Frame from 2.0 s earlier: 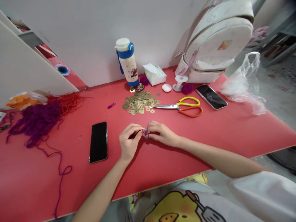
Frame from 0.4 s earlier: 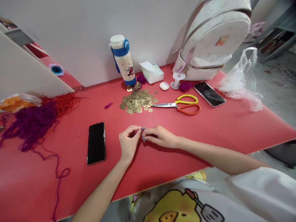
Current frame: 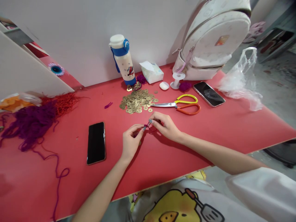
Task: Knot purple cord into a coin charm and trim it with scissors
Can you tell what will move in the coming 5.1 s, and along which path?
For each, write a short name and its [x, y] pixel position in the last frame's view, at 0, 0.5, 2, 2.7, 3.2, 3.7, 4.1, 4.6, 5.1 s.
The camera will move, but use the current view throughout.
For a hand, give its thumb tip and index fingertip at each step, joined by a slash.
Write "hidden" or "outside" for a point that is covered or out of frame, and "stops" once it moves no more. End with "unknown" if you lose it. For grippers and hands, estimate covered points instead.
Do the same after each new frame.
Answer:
right hand: [151, 121]/[151, 125] [151, 121]/[151, 127] [147, 131]/[148, 130] [151, 115]/[154, 117] [155, 121]/[150, 124] [145, 129]/[147, 130] [145, 135]/[146, 137] [144, 135]/[143, 127] [155, 113]/[157, 123]

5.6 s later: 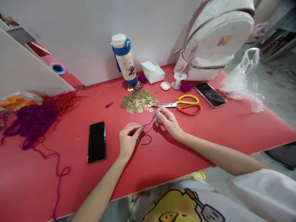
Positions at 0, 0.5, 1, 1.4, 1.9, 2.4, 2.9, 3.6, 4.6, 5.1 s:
right hand: [155, 113]/[157, 117] [145, 131]/[146, 129] [149, 126]/[149, 131] [146, 131]/[145, 135] [148, 124]/[152, 131] [149, 127]/[145, 127] [146, 134]/[142, 138] [146, 131]/[146, 132] [148, 125]/[147, 126] [146, 128]/[149, 129]

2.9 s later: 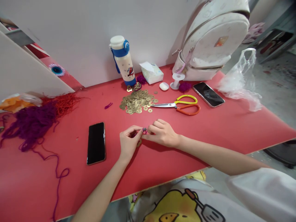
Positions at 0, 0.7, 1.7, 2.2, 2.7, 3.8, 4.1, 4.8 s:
right hand: [146, 134]/[142, 138] [146, 131]/[146, 132] [147, 125]/[146, 126] [146, 128]/[148, 129] [148, 123]/[148, 124] [145, 134]/[144, 134] [145, 133]/[144, 133] [148, 127]/[144, 128]

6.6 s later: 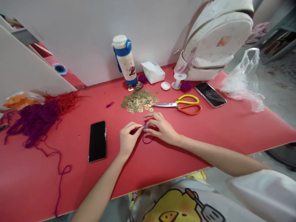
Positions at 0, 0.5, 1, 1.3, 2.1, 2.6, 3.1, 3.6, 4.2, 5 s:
left hand: [143, 127]/[144, 128] [145, 129]/[146, 131] [142, 126]/[144, 129] [148, 130]/[149, 133] [140, 125]/[141, 126] [140, 124]/[141, 126] [138, 124]/[139, 125] [145, 128]/[149, 127] [144, 127]/[147, 127] [144, 128]/[147, 128]
right hand: [146, 129]/[146, 129] [147, 128]/[145, 130] [146, 129]/[146, 132] [149, 124]/[150, 129] [143, 140]/[145, 139] [145, 135]/[145, 137] [144, 143]/[145, 143] [152, 119]/[150, 124] [151, 120]/[149, 124] [147, 125]/[147, 126]

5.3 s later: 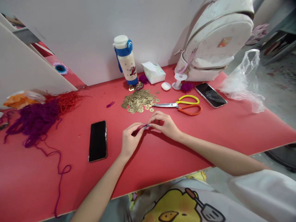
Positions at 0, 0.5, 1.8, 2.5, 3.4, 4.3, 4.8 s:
left hand: [145, 127]/[148, 128] [145, 128]/[147, 129] [145, 128]/[147, 128] [142, 127]/[142, 126] [147, 130]/[148, 130] [146, 130]/[143, 134] [144, 128]/[146, 128]
right hand: [148, 124]/[148, 125] [148, 125]/[147, 126] [148, 126]/[149, 126] [147, 127]/[147, 125] [147, 131]/[144, 128] [152, 121]/[155, 127] [152, 120]/[153, 119]

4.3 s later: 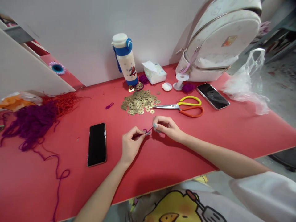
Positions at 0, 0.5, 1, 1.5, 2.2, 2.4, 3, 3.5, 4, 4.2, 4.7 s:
purple cord coin charm: [147, 131] [148, 130] [142, 131] [144, 129] [148, 134] [151, 138] [142, 134] [145, 132] [148, 128] stops
left hand: [147, 132]/[144, 136] [145, 131]/[146, 130] [141, 127]/[140, 128] [145, 130]/[144, 132] [146, 132]/[147, 134] [150, 136]/[149, 138] [141, 127]/[140, 129] [145, 131]/[145, 133] [145, 130]/[148, 129] [147, 131]/[149, 130] [145, 132]/[148, 132]
right hand: [153, 125]/[157, 130] [153, 123]/[155, 122] [144, 139]/[141, 129] [148, 133]/[147, 136] [146, 135]/[151, 136] [152, 126]/[153, 132] [147, 134]/[144, 131] [144, 140]/[145, 140] [152, 123]/[151, 126] [151, 123]/[151, 127] [150, 128]/[150, 128]

